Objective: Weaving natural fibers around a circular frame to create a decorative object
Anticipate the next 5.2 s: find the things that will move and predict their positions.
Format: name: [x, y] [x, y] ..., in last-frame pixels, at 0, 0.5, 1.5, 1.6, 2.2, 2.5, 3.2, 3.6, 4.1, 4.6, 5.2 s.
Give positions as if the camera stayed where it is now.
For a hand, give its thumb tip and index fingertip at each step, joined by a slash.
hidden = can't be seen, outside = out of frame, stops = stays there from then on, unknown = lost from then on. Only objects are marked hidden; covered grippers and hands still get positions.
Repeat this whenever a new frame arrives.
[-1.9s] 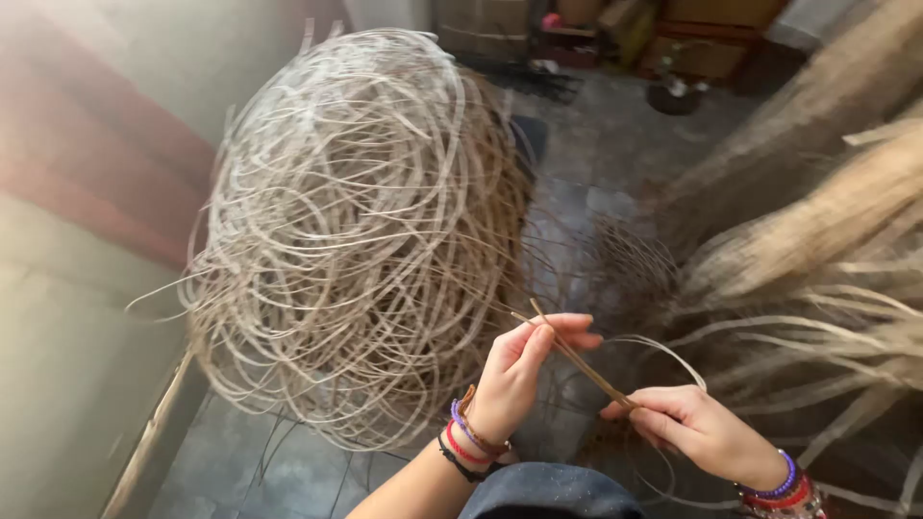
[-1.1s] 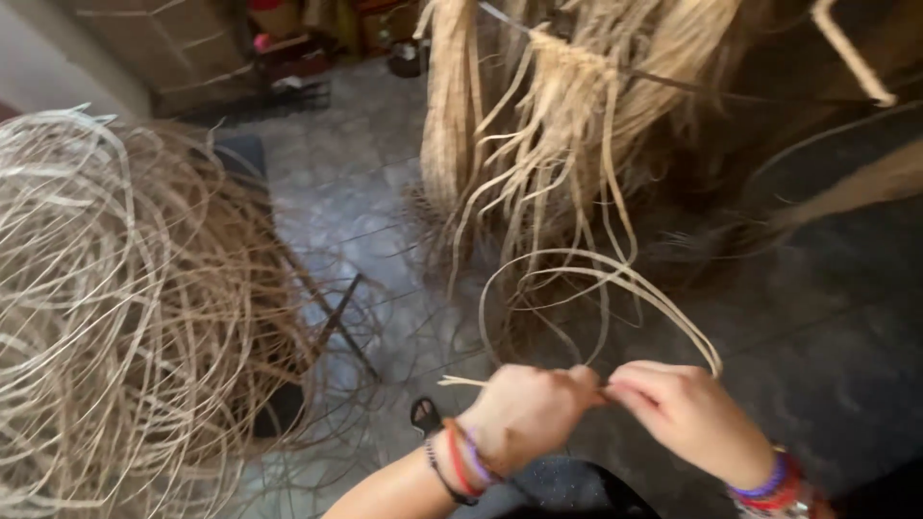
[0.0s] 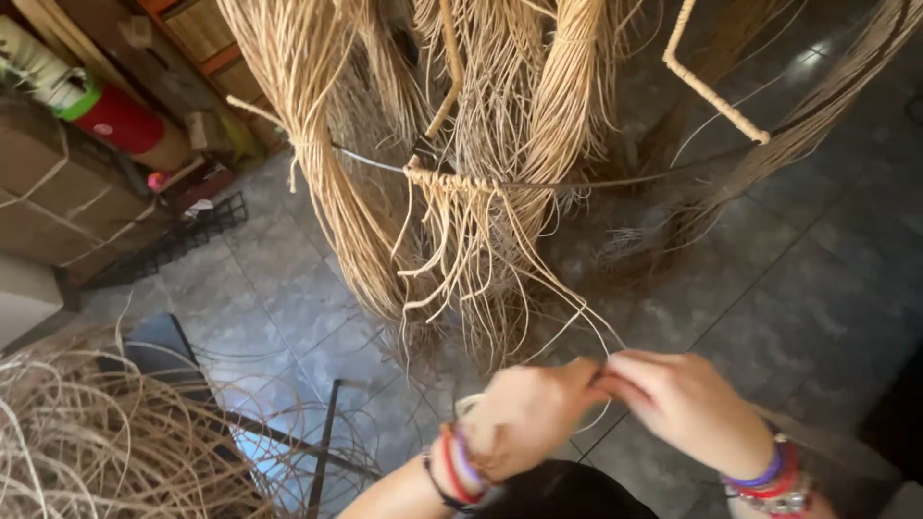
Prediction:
tan fiber strand: [601, 372] [590, 325] [601, 273] [604, 279] [603, 268] [624, 249] [629, 202] [639, 213] [639, 213] [628, 229] [632, 221]
left hand: [611, 392]/[587, 385] [599, 350]/[579, 342] [613, 284]/[596, 283] [590, 284]/[581, 287] [578, 271]/[576, 274] [591, 250]/[574, 212] [599, 230]/[595, 239] [657, 229]/[665, 222] [663, 253]/[646, 233] [605, 289]/[607, 314] [653, 247]/[653, 267]
right hand: [605, 386]/[609, 389] [590, 342]/[595, 347] [611, 291]/[627, 290] [630, 281]/[636, 286] [629, 278]/[640, 280] [660, 242]/[651, 238] [654, 229]/[666, 180] [650, 261]/[656, 264] [661, 243]/[651, 243] [646, 244]/[641, 239] [650, 244]/[637, 230]

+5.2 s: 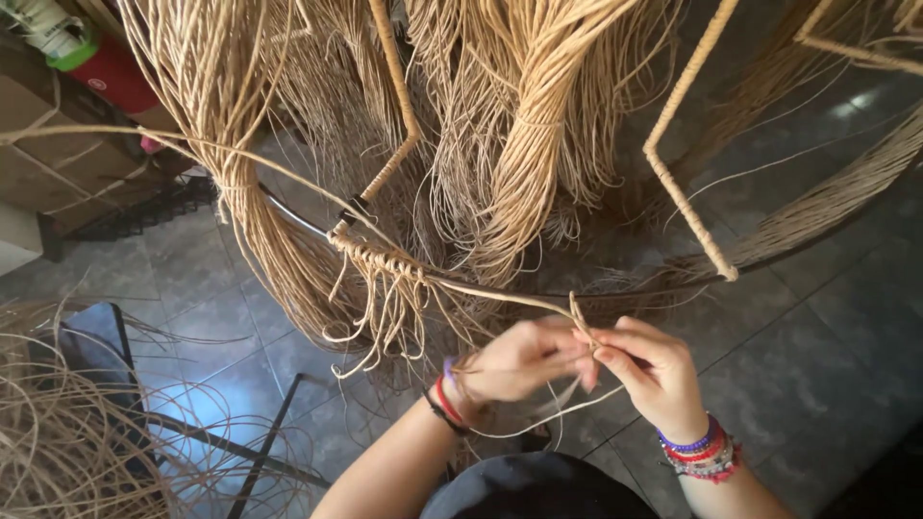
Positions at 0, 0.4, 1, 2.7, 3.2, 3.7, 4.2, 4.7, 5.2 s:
tan fiber strand: [580, 323] [571, 325] [563, 324] [561, 327] [552, 332] [547, 337] [526, 320] [534, 325] [522, 324]
left hand: [590, 367]/[589, 385] [571, 395]/[565, 417] [583, 366]/[578, 340] [563, 379]/[556, 372] [521, 343]/[552, 356] [508, 269]/[504, 320] [460, 246]/[464, 295] [474, 231]/[482, 275] [477, 389]/[506, 417]
right hand: [597, 351]/[587, 330] [595, 345]/[582, 327] [587, 352]/[571, 330] [579, 351]/[579, 350] [565, 360]/[561, 357] [560, 357]/[541, 348] [556, 365]/[538, 359] [560, 370]/[544, 369] [539, 388]/[527, 381]

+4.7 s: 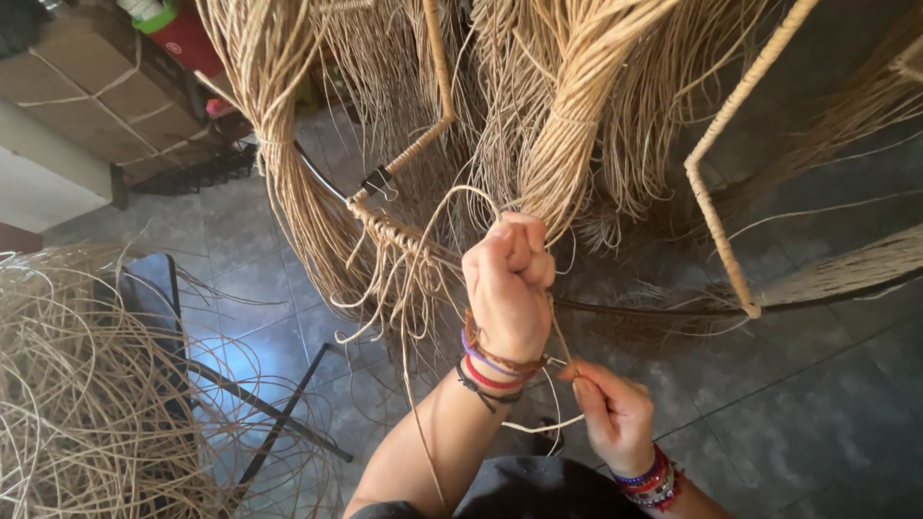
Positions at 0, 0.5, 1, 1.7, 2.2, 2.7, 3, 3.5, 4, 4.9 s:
tan fiber strand: [557, 329] [545, 326] [530, 326] [479, 289] [452, 300] hidden hidden hidden hidden hidden
tan fiber strand: hidden hidden hidden hidden hidden hidden hidden hidden outside [67, 506]
left hand: [508, 226]/[511, 271] [491, 384]/[518, 416] [494, 330]/[532, 326] [468, 304]/[475, 335] [390, 378]/[427, 327] outside outside outside outside/[64, 494] outside
right hand: [579, 377]/[563, 373] [555, 391]/[544, 383] [580, 320]/[583, 314] [579, 293]/[584, 292] [466, 370]/[450, 338] outside outside [97, 426]/[74, 426] outside [149, 469]/[164, 470]

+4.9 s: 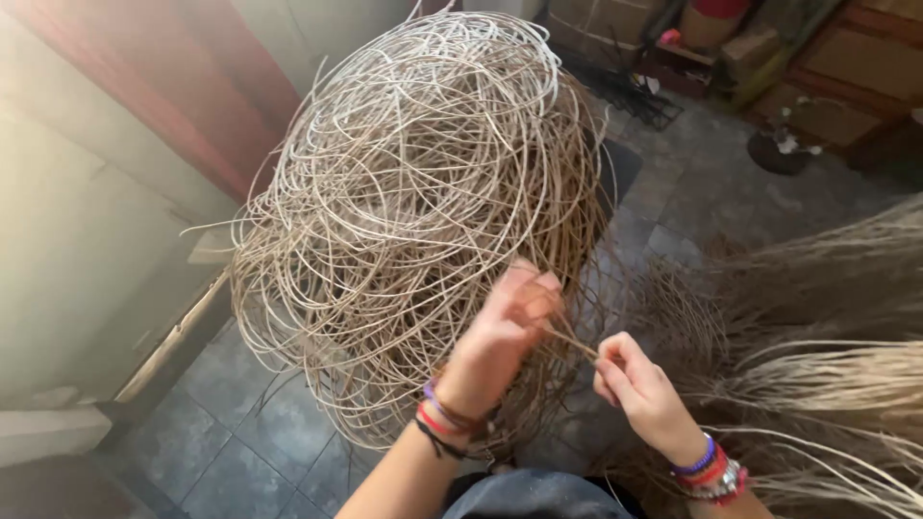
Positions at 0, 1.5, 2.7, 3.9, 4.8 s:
tan fiber strand: [580, 346] outside [628, 480] [654, 480] outside
left hand: [530, 342]/[536, 311] [548, 505]/[567, 491] [575, 418]/[596, 425] [611, 517]/[636, 498] [647, 512]/[678, 514]
right hand: [601, 361]/[605, 371] outside [653, 486]/[650, 500] [660, 505]/[653, 518] outside

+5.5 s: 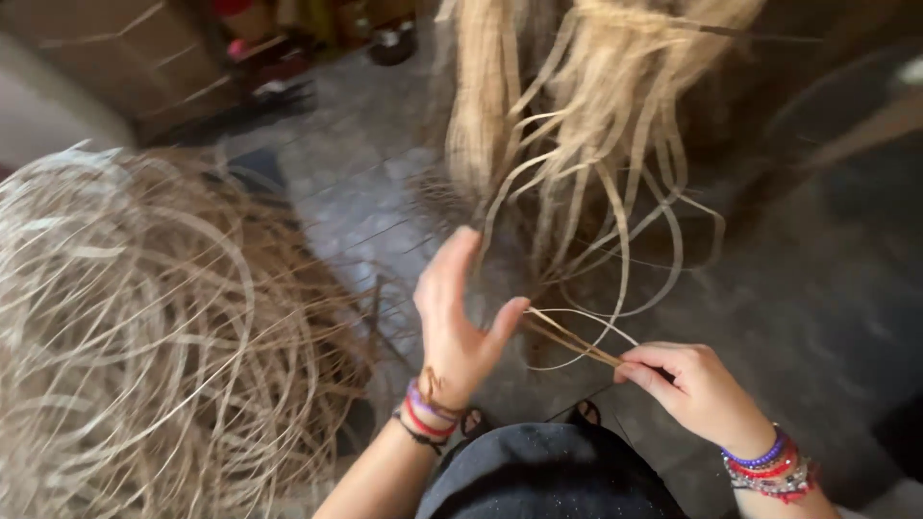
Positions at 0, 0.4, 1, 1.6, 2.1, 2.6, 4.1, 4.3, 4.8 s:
tan fiber strand: [591, 350] [707, 363] [746, 345] [761, 311] [759, 290] [723, 225] [730, 163] [742, 155] [765, 35]
left hand: [526, 304]/[512, 257] [658, 363]/[648, 363] [672, 345]/[679, 348] [663, 322]/[667, 321] [670, 310]/[668, 310] [675, 243]/[653, 247] [706, 149]/[703, 174] [719, 152]/[714, 161] [744, 127]/[756, 73]
right hand: [622, 367]/[614, 379] [763, 390]/[755, 400] [805, 366]/[792, 373] [843, 327]/[835, 342] [839, 290]/[836, 308] [785, 224]/[783, 242] [765, 177]/[777, 183] [777, 172]/[776, 168] [821, 37]/[815, 32]

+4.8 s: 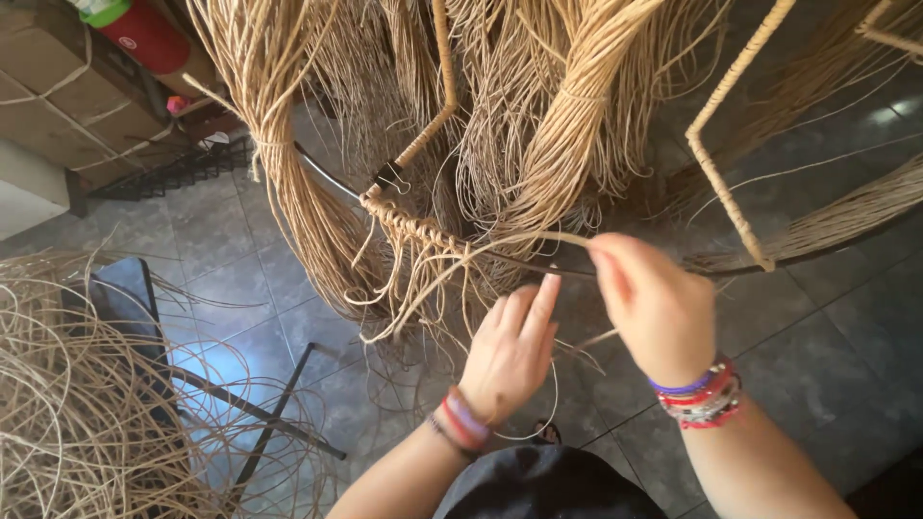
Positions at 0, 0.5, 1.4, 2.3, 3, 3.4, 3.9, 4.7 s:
tan fiber strand: [560, 238] [607, 298] [609, 300] [615, 299] [611, 300] [611, 305] [610, 297] [514, 303]
left hand: [553, 324]/[554, 276] [596, 363]/[573, 382] [581, 338]/[592, 324] [593, 343]/[584, 251] [567, 388]/[556, 317] [547, 327]/[516, 350] [516, 359]/[495, 384] [462, 240]/[485, 297]
right hand: [606, 256]/[600, 249] [613, 348]/[594, 335] [614, 339]/[600, 347] [606, 324]/[602, 351] [614, 322]/[610, 354] [611, 325]/[606, 357] [608, 331]/[594, 351] [535, 319]/[549, 311]

